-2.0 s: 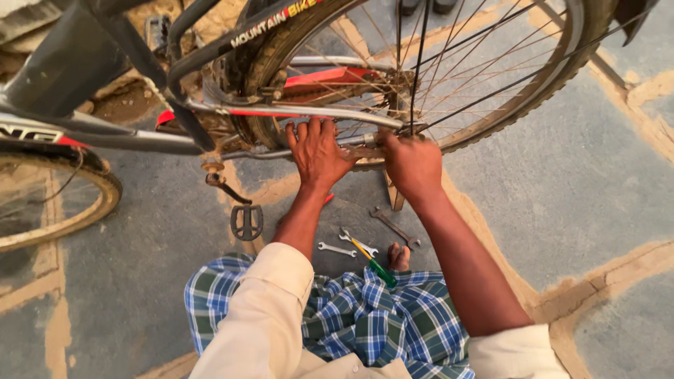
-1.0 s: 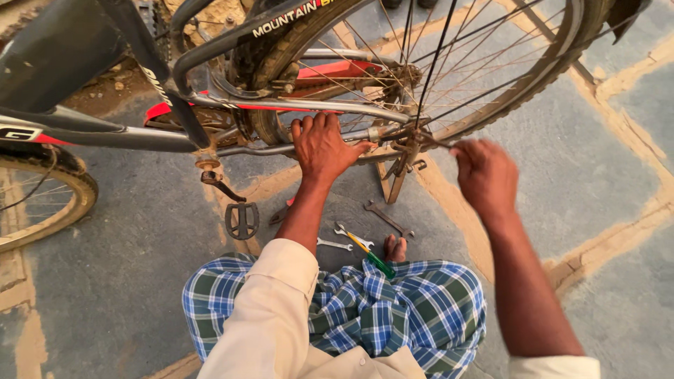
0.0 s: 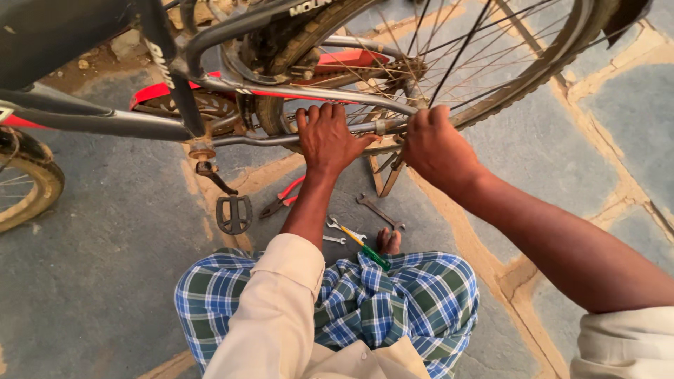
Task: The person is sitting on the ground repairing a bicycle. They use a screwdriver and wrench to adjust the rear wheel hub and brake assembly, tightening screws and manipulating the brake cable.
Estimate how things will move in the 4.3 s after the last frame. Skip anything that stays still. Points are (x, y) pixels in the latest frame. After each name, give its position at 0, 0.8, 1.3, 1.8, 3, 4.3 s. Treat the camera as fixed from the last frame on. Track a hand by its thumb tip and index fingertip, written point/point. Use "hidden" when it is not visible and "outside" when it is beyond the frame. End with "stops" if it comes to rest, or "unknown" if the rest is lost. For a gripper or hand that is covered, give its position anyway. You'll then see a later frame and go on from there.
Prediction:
right hand: (421, 146)/(433, 143) (476, 124)/(480, 121) (445, 128)/(451, 125) (401, 136)/(410, 124) (470, 121)/(473, 119) (457, 126)/(460, 119)

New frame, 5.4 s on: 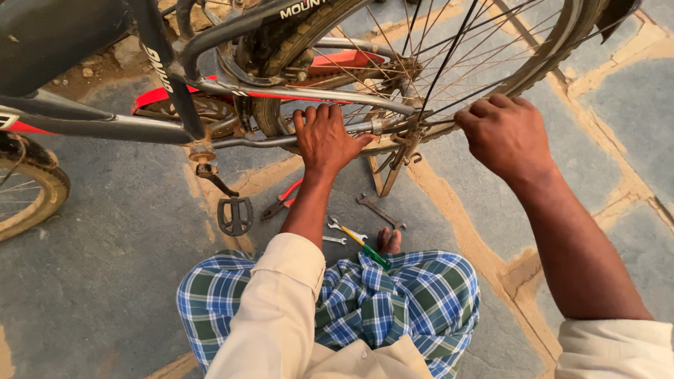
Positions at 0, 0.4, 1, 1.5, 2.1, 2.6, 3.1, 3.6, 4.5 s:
dark rusty wrench: (444, 121) (429, 122) hidden hidden (436, 115) (442, 123) (441, 126) (440, 122) hidden
right hand: (466, 120)/(462, 117) (450, 123)/(452, 121) (421, 135)/(433, 134) (406, 129)/(416, 131) (449, 110)/(453, 110) (451, 121)/(454, 118) (450, 126)/(451, 119) (460, 120)/(457, 115) (419, 136)/(431, 135)

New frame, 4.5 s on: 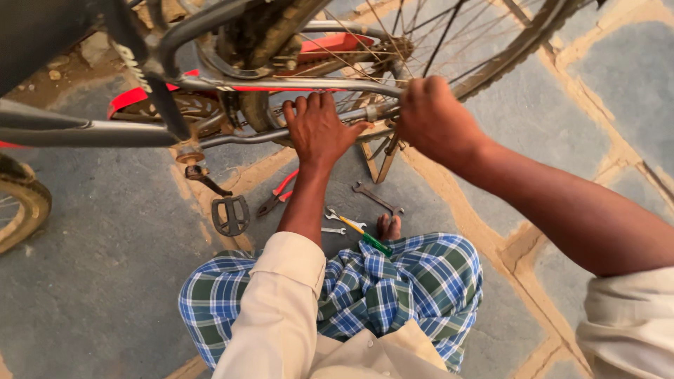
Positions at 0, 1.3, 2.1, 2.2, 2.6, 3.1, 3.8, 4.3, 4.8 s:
left hand: (368, 124)/(325, 94) (358, 133)/(328, 118) (354, 128)/(328, 113) (356, 128)/(329, 113) (359, 128)/(331, 114) (364, 126)/(330, 110) (366, 125)/(330, 108) (363, 122)/(333, 107) (368, 124)/(336, 108)
right hand: (417, 118)/(430, 115) (436, 107)/(441, 103) (441, 103)/(437, 98) (443, 99)/(437, 96) (452, 106)/(446, 105) (462, 94)/(471, 103) (427, 114)/(436, 117) (437, 95)/(457, 99) (442, 85)/(461, 88)

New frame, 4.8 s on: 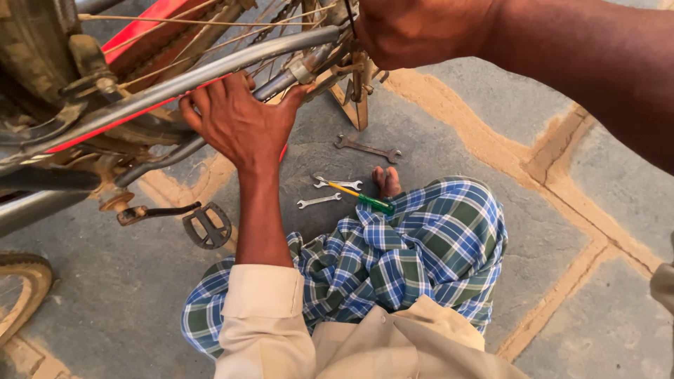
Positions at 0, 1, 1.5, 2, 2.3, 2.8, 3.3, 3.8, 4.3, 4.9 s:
green and yellow screwdriver: (357, 196) (357, 196) hidden hidden hidden (344, 193) (317, 179) (364, 155) (350, 162) (348, 162)
left hand: (303, 85)/(251, 83) (303, 99)/(244, 82) (309, 100)/(287, 68) (311, 102)/(298, 73) (314, 100)/(298, 78) (312, 96)/(298, 80) (302, 89)/(301, 79) (302, 101)/(291, 73) (299, 73)/(298, 79) (302, 84)/(296, 77)
right hand: outside (354, 113)/(395, 88) (334, 193)/(330, 190) (340, 199)/(328, 192) (340, 193)/(326, 185) (343, 176)/(342, 172) (330, 191)/(327, 181) (350, 188)/(360, 146) (355, 197)/(362, 173) (359, 195)/(362, 174)

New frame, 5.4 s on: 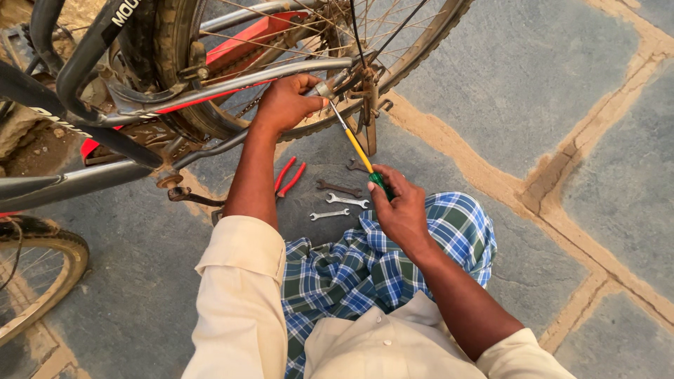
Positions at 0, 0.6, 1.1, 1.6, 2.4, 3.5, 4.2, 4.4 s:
right hand: (371, 184)/(374, 166) (374, 183)/(376, 164) (377, 181)/(378, 163) (375, 182)/(376, 163) (380, 172)/(373, 158) (385, 175)/(379, 160) (376, 179)/(383, 161) (378, 179)/(377, 160)

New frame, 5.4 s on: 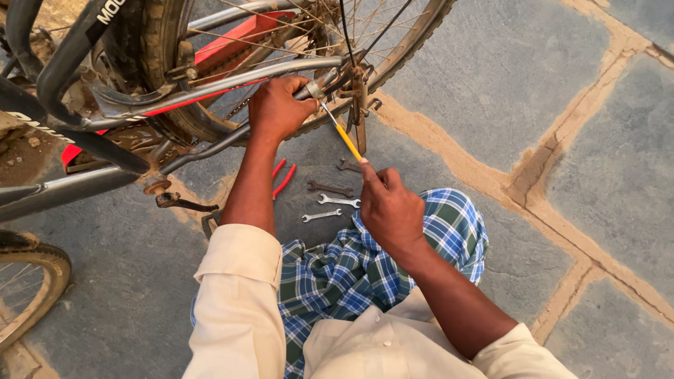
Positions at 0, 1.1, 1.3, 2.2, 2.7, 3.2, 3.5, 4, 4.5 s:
right hand: (366, 183)/(362, 163) (377, 175)/(382, 158) (377, 177)/(375, 158) (374, 175)/(379, 158) (384, 167)/(372, 159) (367, 182)/(375, 160) (372, 181)/(376, 161) (375, 173)/(367, 156) (375, 180)/(379, 159)

